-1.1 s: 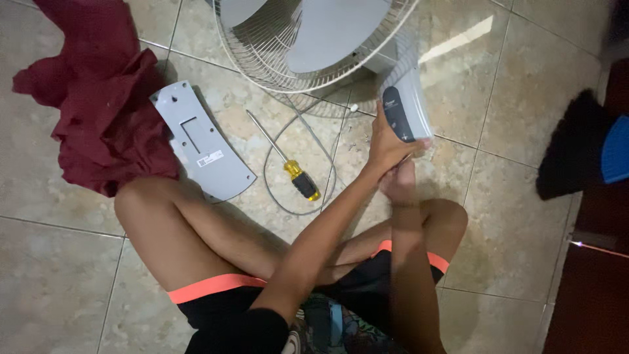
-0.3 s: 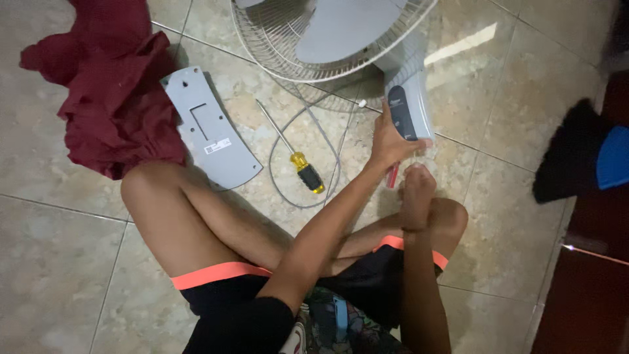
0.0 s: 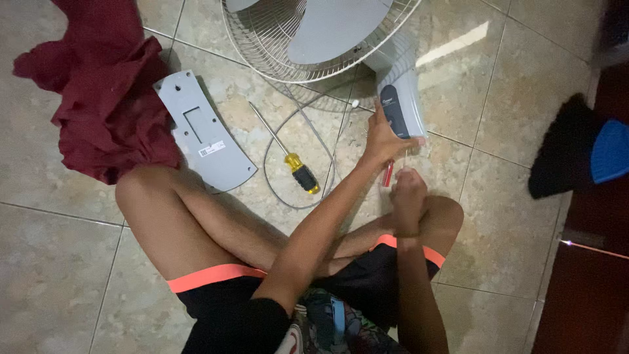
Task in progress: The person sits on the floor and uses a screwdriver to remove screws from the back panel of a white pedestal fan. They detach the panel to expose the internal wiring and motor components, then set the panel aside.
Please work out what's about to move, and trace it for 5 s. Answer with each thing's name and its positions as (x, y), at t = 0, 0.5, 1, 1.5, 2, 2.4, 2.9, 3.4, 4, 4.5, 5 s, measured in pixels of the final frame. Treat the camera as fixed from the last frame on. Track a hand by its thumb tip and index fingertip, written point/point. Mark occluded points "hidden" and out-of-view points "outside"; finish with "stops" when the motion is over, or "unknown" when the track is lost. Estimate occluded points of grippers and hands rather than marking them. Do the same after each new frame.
white electric fan: (364, 47) (362, 14) outside outside (366, 6) outside (366, 1) (322, 40) (296, 73) (299, 80) (318, 82)
left hand: (423, 144)/(379, 98) (399, 130)/(368, 85) (374, 81)/(328, 66) (305, 18)/(271, 17) outside outside (240, 43)/(235, 38) (260, 103)/(272, 102) (284, 118)/(298, 119) (290, 143)/(317, 132) (328, 138)/(339, 126)
right hand: (406, 173)/(398, 181) (393, 122)/(386, 113) (376, 89)/(356, 82) (380, 62)/(354, 71) (402, 51)/(377, 60) (475, 15)/(447, 35) (395, 4)/outside (318, 62)/(390, 21) (364, 113)/(348, 111) (385, 165)/(373, 158) (397, 180)/(409, 164)

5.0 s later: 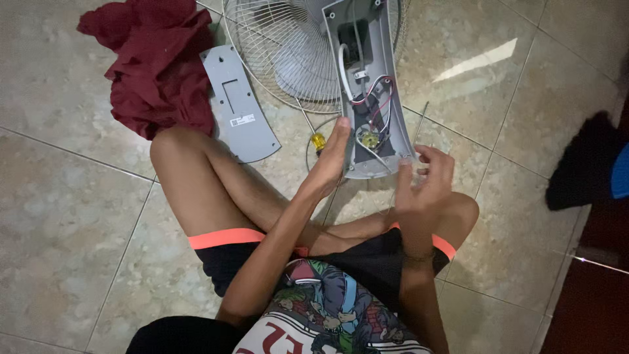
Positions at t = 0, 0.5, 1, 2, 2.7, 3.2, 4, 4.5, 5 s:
white electric fan: (339, 69) (344, 62) (346, 62) (342, 60) (338, 55) (342, 52) stops
left hand: (344, 120)/(354, 113) (368, 121)/(374, 113) (369, 123)/(373, 116) (364, 122)/(373, 116) (367, 118)/(368, 112) (370, 116)/(370, 116) (368, 114)/(365, 113) stops
right hand: (404, 162)/(417, 148) (384, 146)/(409, 131) (383, 141)/(405, 143) (390, 141)/(417, 132) (369, 173)/(372, 168) (367, 186)/(370, 165) (373, 175)/(378, 169) (361, 193)/(360, 194) (377, 196)/(374, 199)

